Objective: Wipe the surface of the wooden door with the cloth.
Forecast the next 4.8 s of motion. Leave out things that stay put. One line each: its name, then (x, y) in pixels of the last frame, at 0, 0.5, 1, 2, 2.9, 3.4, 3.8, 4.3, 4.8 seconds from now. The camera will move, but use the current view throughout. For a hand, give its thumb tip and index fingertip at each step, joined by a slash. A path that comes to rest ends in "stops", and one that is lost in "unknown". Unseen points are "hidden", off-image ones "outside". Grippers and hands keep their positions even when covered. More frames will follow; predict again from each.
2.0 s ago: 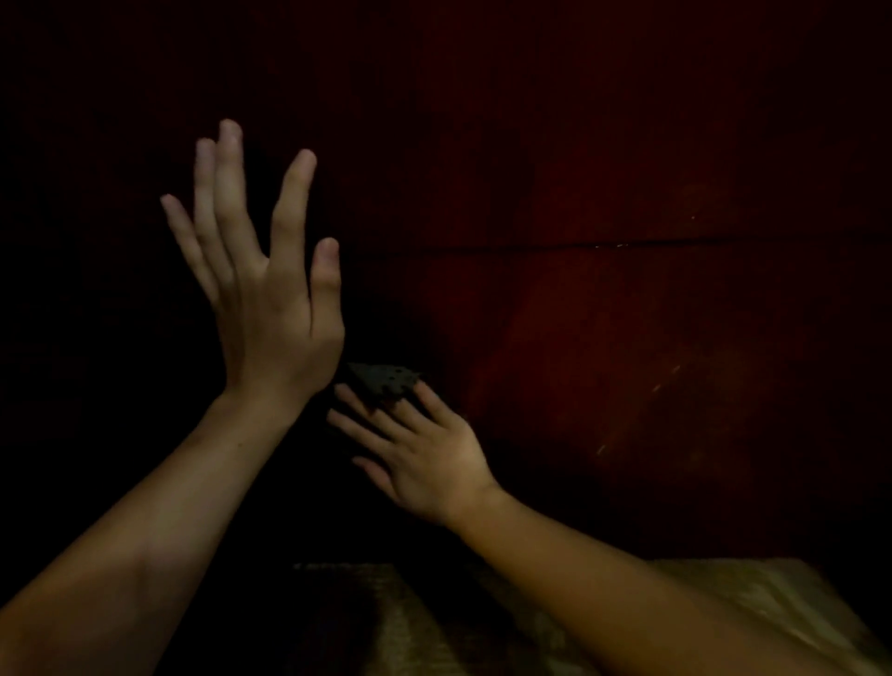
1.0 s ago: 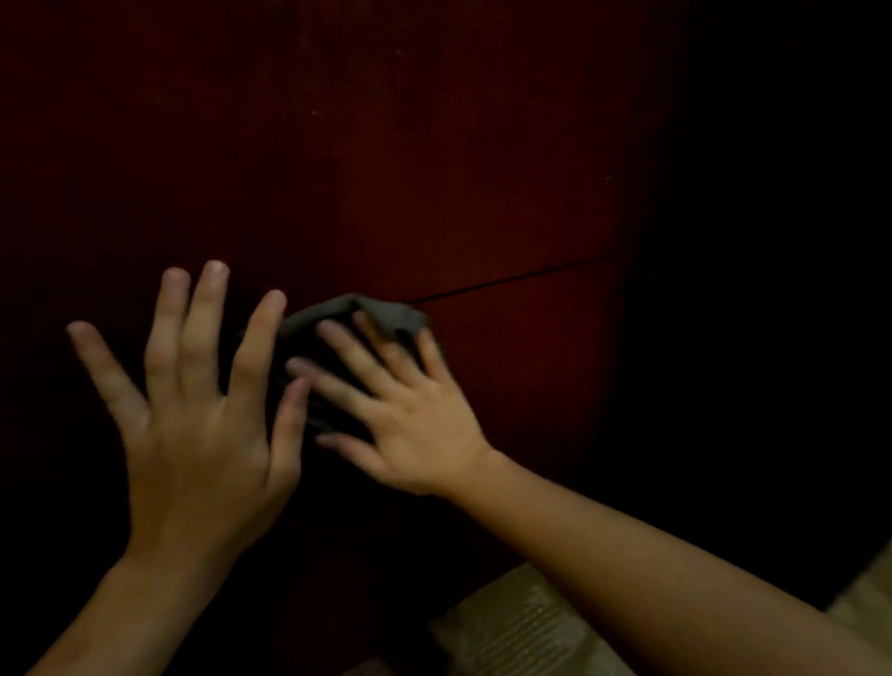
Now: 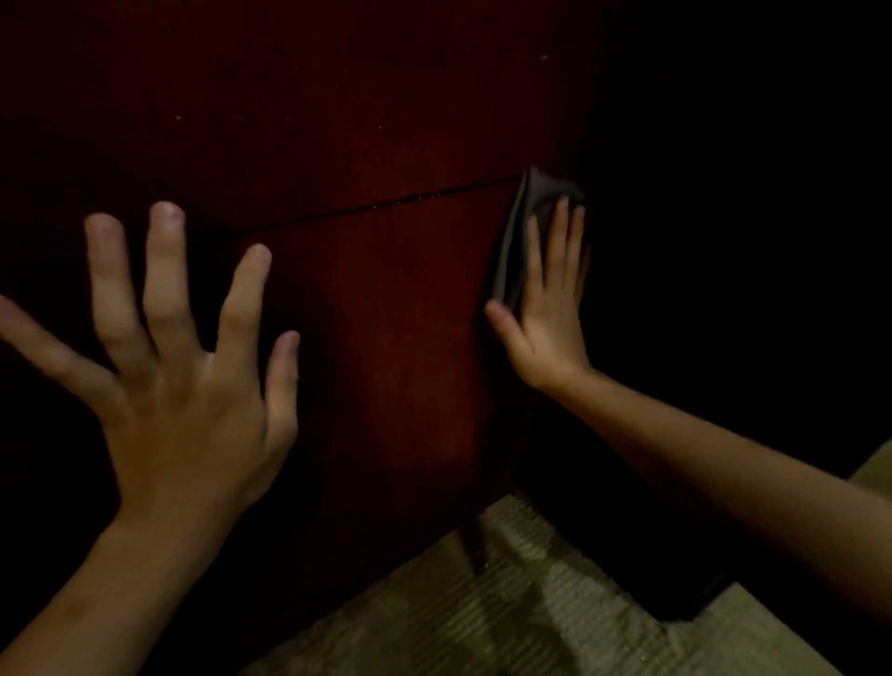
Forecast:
dark grey cloth: (537, 234) (515, 469) (510, 470) (435, 298) (342, 219) (288, 503) (237, 554) (290, 525) (263, 605)
left hand: (284, 331)/(240, 234) (317, 342)/(289, 254) (319, 337)/(290, 246) (313, 342)/(298, 266) (58, 430)/(44, 343) (3, 439)/(5, 347) outside outside outside
right hand: (488, 295)/(534, 215) (496, 519)/(504, 453) (495, 509)/(500, 450) (406, 355)/(409, 288) (323, 299)/(319, 213) (301, 542)/(246, 518) (294, 551)/(207, 571) (337, 537)/(263, 540) (304, 606)/(236, 614)

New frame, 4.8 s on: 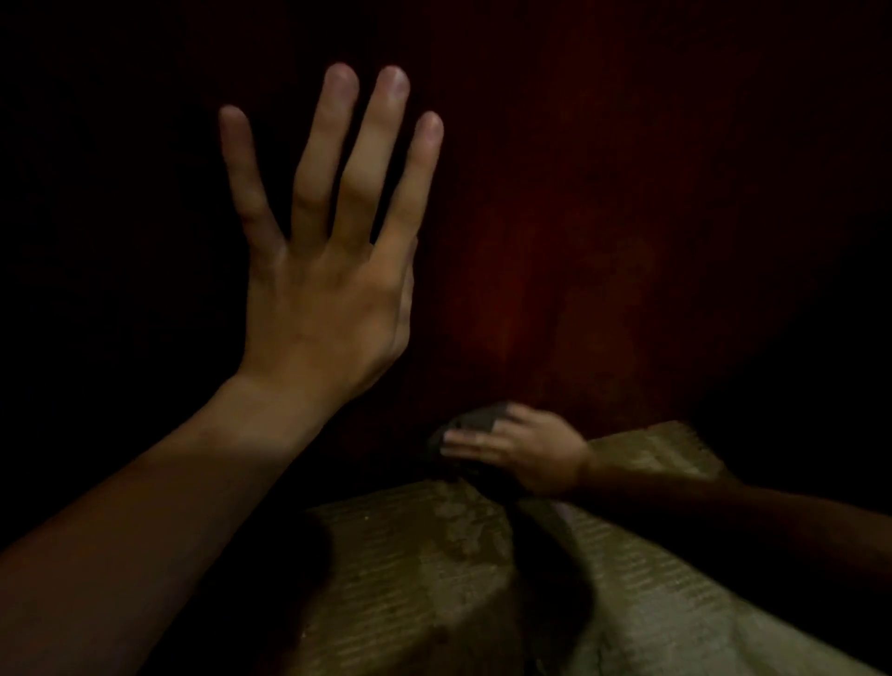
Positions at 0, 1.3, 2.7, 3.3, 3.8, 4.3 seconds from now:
dark grey cloth: (471, 435) (335, 282) (199, 505) outside (290, 474) outside
left hand: (384, 224)/(396, 111) (87, 255)/outside outside outside outside outside
right hand: (504, 448)/(451, 434) (368, 338)/(289, 287) (244, 546)/(167, 537) outside (357, 481)/(256, 532) (294, 11)/outside

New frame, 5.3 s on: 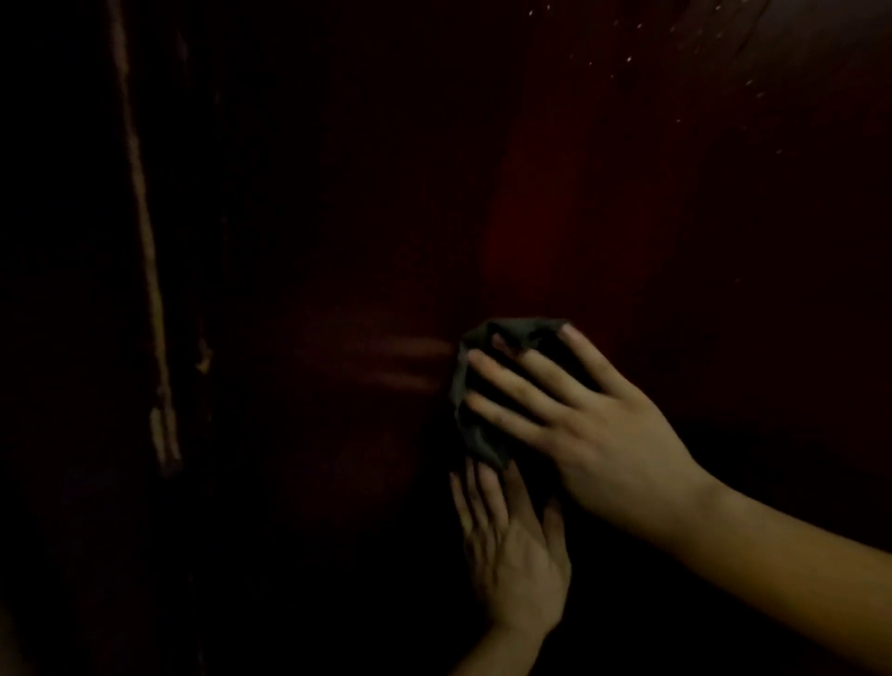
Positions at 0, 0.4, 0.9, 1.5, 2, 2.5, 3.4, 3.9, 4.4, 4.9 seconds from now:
dark grey cloth: (509, 379) (831, 166) outside outside outside outside outside outside outside outside
left hand: (543, 485)/(493, 444) (578, 461)/(560, 377) (717, 446)/(713, 381) (849, 493)/(856, 431) (856, 504)/(878, 441) outside outside outside outside outside
right hand: (541, 431)/(480, 375) (764, 267)/(792, 149) outside outside outside outside outside outside outside outside

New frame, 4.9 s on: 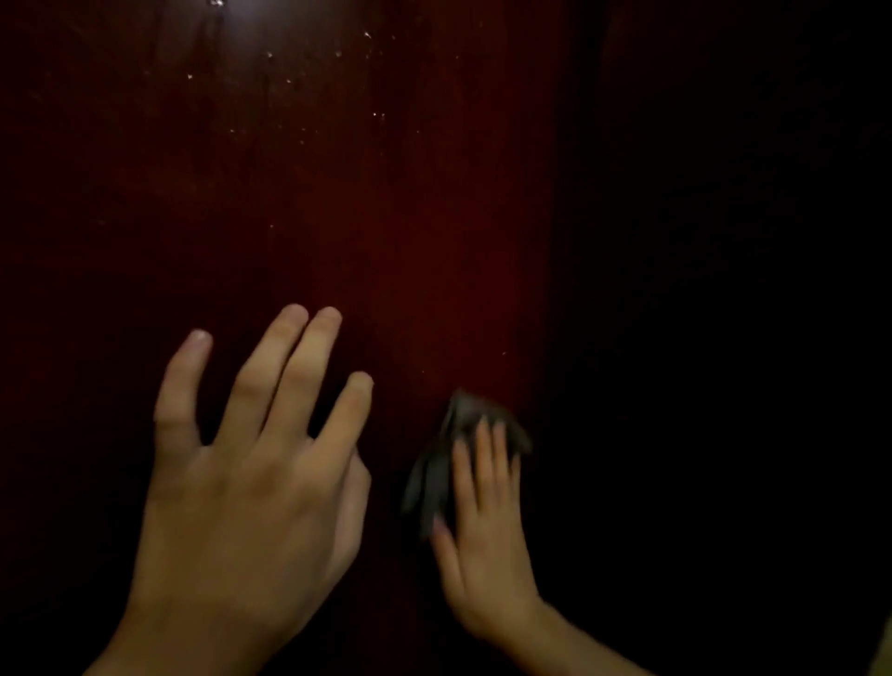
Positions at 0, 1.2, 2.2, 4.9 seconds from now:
dark grey cloth: (463, 457) (478, 415) (404, 334) hidden
left hand: (339, 454)/(338, 383) (411, 405)/(423, 332) (205, 410)/(222, 320) unknown
right hand: (430, 505)/(459, 427) (470, 440)/(488, 383) (376, 384)/(400, 303) unknown

